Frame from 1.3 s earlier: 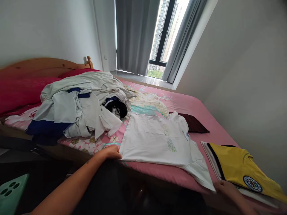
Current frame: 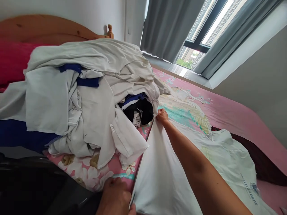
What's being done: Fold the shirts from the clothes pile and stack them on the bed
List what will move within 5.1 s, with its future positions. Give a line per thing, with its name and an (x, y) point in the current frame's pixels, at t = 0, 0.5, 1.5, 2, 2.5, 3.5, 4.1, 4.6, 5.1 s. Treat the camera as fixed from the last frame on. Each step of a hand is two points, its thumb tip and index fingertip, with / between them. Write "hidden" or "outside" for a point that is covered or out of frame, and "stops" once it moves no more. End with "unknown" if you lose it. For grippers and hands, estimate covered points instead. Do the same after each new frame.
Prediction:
white printed T-shirt: (191, 176) (201, 172) (204, 175) (210, 177) (196, 165) (200, 171) stops
left hand: (135, 208)/(130, 212) (141, 187)/(138, 185) outside outside outside (170, 183)/(162, 161) (171, 154)/(168, 139) (171, 155)/(168, 139) (172, 157)/(169, 141)

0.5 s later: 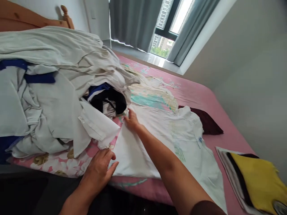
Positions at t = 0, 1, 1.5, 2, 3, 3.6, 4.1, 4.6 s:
left hand: (116, 162)/(114, 162) (172, 187)/(175, 183) (200, 177)/(198, 165) (197, 176)/(199, 167) (142, 154)/(137, 141) (144, 134)/(141, 123) stops

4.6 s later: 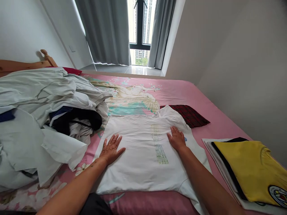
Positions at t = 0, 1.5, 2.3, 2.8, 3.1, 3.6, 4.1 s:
left hand: (124, 148)/(122, 137) (124, 119)/(119, 114) (130, 173)/(133, 149) (88, 195)/(97, 178) unknown
right hand: (168, 134)/(170, 128) (156, 140)/(158, 132) (156, 141)/(159, 133) outside/(186, 188) outside/(196, 201) outside/(203, 204) outside/(209, 199)

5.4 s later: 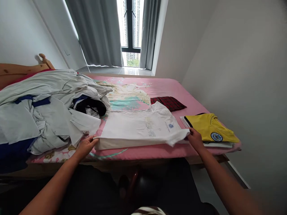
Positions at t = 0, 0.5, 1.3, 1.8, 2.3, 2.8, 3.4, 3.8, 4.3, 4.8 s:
right hand: (185, 132)/(184, 130) (186, 133)/(184, 135) (185, 140)/(186, 141) (186, 141)/(184, 138) (177, 146)/(177, 138) (175, 145)/(175, 138) (176, 145)/(176, 137) (177, 144)/(177, 137) stops

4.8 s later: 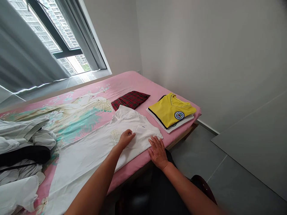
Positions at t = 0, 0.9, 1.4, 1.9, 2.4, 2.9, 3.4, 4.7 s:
white printed T-shirt: (104, 147) (107, 153) (107, 153) (107, 153) (107, 153) (107, 153) (108, 153) (102, 167)
left hand: (134, 134)/(132, 135) (138, 146)/(136, 137) (138, 150)/(134, 139) (76, 185)/(70, 176) (96, 179)/(95, 165) (88, 153)/(87, 146) (70, 151)/(69, 147) (56, 188)/(63, 183)
right hand: (150, 149)/(149, 140) (142, 140)/(142, 132) (136, 140)/(136, 131) (137, 141)/(137, 132) (128, 148)/(126, 139) (120, 131)/(119, 127) (122, 115)/(120, 110) (141, 135)/(140, 131)

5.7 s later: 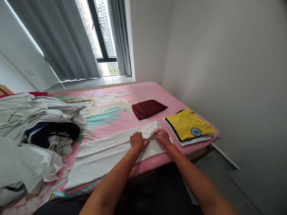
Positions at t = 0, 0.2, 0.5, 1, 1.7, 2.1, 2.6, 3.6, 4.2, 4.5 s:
white printed T-shirt: (119, 150) (118, 148) (120, 148) (121, 148) (121, 148) (121, 148) (122, 143) stops
left hand: (146, 140)/(142, 135) (138, 137)/(141, 135) (145, 146)/(145, 134) (144, 127)/(147, 132) (158, 144)/(158, 134) (146, 130)/(150, 127) (155, 133)/(152, 126) (153, 133)/(150, 125) (154, 134)/(150, 125) (144, 133)/(141, 127)
right hand: (155, 132)/(154, 132) (156, 130)/(155, 130) (157, 136)/(154, 134) (152, 137)/(149, 135) (156, 129)/(155, 123) (157, 129)/(155, 123) (159, 122)/(158, 123) (149, 126)/(149, 123) (152, 127)/(154, 123) (152, 129)/(155, 124)

